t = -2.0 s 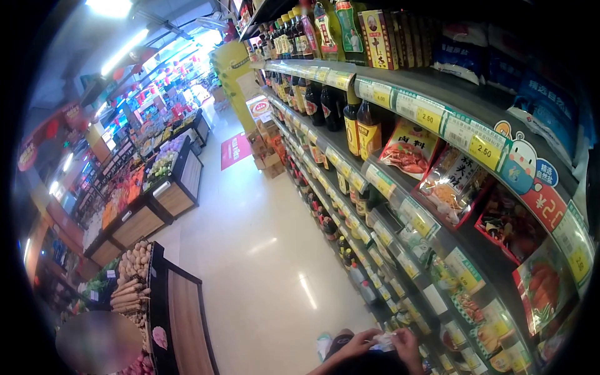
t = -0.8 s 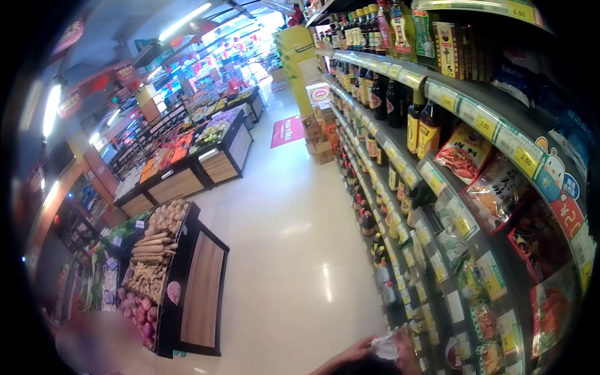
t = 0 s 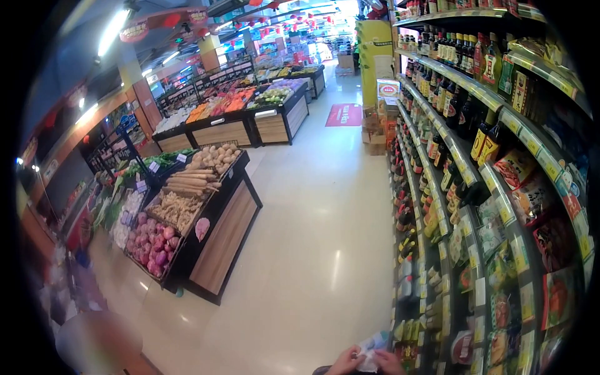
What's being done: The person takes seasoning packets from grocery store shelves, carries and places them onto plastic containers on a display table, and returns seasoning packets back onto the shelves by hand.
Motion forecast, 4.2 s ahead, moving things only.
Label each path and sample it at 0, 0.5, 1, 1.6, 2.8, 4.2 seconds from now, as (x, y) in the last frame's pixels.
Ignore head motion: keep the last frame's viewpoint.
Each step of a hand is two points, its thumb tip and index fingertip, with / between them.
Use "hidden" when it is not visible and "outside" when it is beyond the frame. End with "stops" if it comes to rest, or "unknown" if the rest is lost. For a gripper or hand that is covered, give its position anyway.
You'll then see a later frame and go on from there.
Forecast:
crumpled white tissue: (368, 359) outside outside outside outside outside
left hand: (364, 355)/(362, 351) outside outside outside outside/(207, 372) outside
right hand: (373, 357)/(372, 351) outside outside outside outside outside

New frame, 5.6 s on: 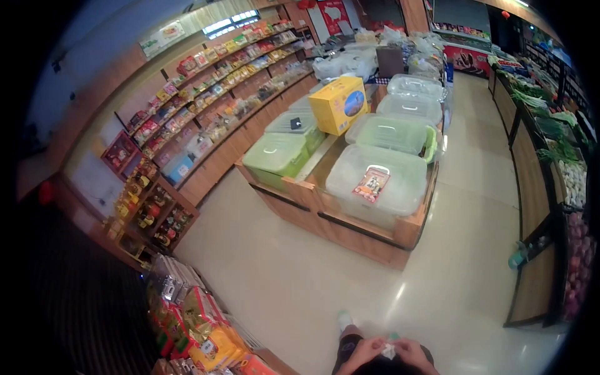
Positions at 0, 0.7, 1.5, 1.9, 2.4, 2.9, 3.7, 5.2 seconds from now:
crumpled white tissue: (388, 351) (351, 282) (345, 179) (366, 136) (366, 136) (366, 136) hidden hidden
red-bordered fried garlic packet: (371, 184) (371, 184) (371, 184) (372, 184) (369, 186) (375, 191) (353, 282) outside
left hand: (384, 345)/(384, 340) (351, 280)/(351, 278) (344, 178)/(342, 180) (362, 141)/(361, 141) (357, 186)/(357, 183) (360, 187)/(363, 190) (341, 265)/(345, 266) outside
right hand: (394, 347)/(392, 343) (356, 282)/(363, 271) (363, 205)/(369, 198) (374, 193)/(384, 190) (372, 187)/(372, 189) (375, 197)/(376, 196) (343, 290)/(349, 289) outside

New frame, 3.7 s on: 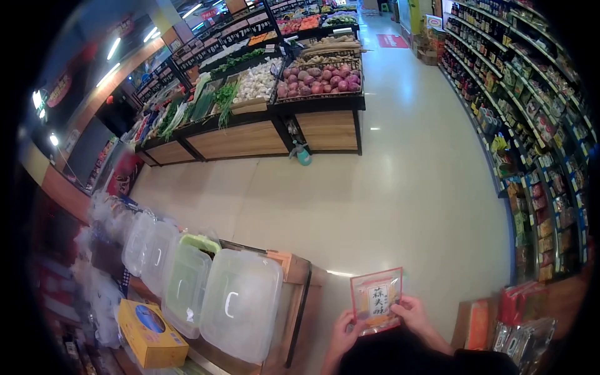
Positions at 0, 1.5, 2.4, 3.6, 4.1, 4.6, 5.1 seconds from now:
red-bordered fried garlic packet: (378, 301) (490, 159) (495, 129) (498, 72) (483, 84) (485, 67) (490, 65)
left hand: (364, 321)/(363, 317) (483, 172)/(480, 170) (486, 127)/(487, 123) (494, 65)/(493, 63) (485, 89)/(484, 89) (481, 66)/(481, 66) (487, 63)/(488, 65)
right hand: (391, 307)/(388, 302) (497, 170)/(497, 165) (495, 130)/(497, 126) (505, 70)/(506, 68) (490, 90)/(490, 91) (489, 71)/(490, 71) (495, 68)/(496, 70)

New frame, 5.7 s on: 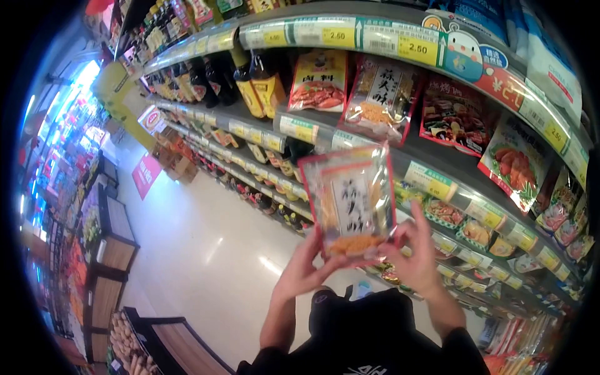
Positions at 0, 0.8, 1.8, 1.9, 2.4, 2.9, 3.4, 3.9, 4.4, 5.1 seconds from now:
red-bordered fried garlic packet: (351, 202) (392, 99) (391, 97) (390, 97) (378, 107) stops
left hand: (344, 257)/(334, 221) (358, 111)/(362, 80) (331, 85)/(328, 65) (331, 83)/(331, 52) (320, 85)/(319, 63) (318, 254)/(322, 245) (301, 268)/(304, 257) (305, 273)/(309, 260) (304, 275)/(308, 261) (307, 277)/(312, 264)
right hand: (379, 250)/(407, 200) (385, 126)/(415, 121) (384, 124)/(414, 118) (386, 125)/(414, 118) (388, 150)/(428, 120) outside (245, 360)/outside (238, 341)/(244, 369) (246, 355)/(243, 365) (369, 295)/(379, 283)

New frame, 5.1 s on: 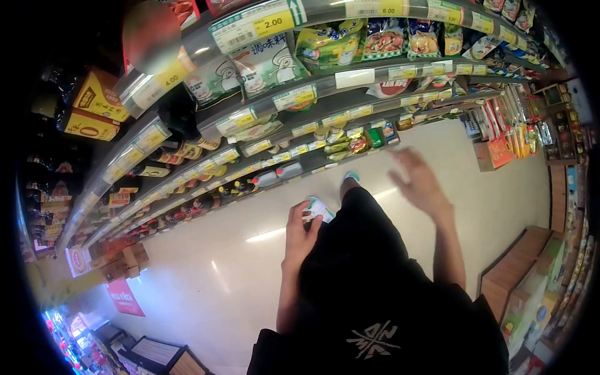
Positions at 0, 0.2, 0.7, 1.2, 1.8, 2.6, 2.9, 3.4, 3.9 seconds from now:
orange and white mushroom seasoning packet: (270, 65) (270, 65) (270, 65) (275, 69) (270, 70) (291, 131) (331, 178) (389, 158) (419, 161)
left hand: (320, 217)/(309, 202) (323, 219)/(315, 205) (300, 163)/(291, 154) (253, 69)/(247, 78) (251, 69)/(245, 67) (296, 168)/(269, 148) (336, 198)/(328, 188) (393, 172)/(387, 167) (432, 178)/(420, 173)
right hand: (395, 172)/(392, 154) (374, 222)/(373, 205) (368, 187)/(364, 166) (294, 102)/(300, 62) (301, 98)/(299, 69) (332, 144)/(324, 125) (366, 176)/(359, 174) (414, 160)/(406, 161) (446, 168)/(435, 164)

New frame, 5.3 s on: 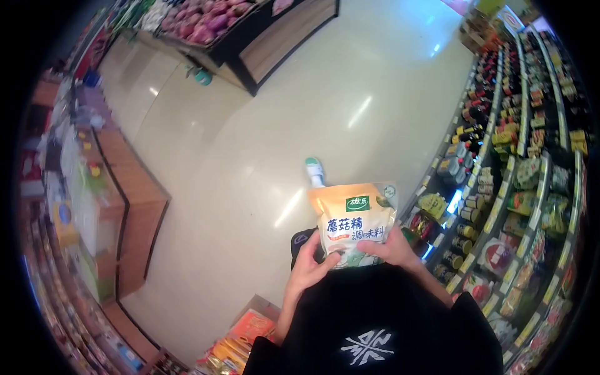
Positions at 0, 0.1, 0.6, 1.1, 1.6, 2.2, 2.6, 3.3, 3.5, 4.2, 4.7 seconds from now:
orange and white mushroom seasoning packet: (354, 225) (343, 226) (262, 209) (198, 208) (151, 229) (136, 244) (132, 261) (109, 236) (94, 227) (98, 212) (86, 215)
left hand: (339, 250)/(335, 233) (329, 245)/(327, 228) (253, 223)/(256, 216) (204, 222)/(198, 213) (148, 235)/(146, 225) (128, 245)/(133, 241) (130, 270)/(132, 265) (112, 247)/(115, 243) (98, 237)/(100, 232) (98, 222)/(101, 219) (87, 227)/(89, 221)
right hand: (359, 246)/(358, 224) (349, 243)/(349, 223) (272, 205)/(270, 203) (199, 204)/(200, 194) (150, 223)/(151, 218) (136, 240)/(139, 237) (132, 258)/(136, 256) (105, 238)/(110, 237) (89, 229)/(94, 225) (96, 217)/(100, 214) (84, 221)/(87, 217)

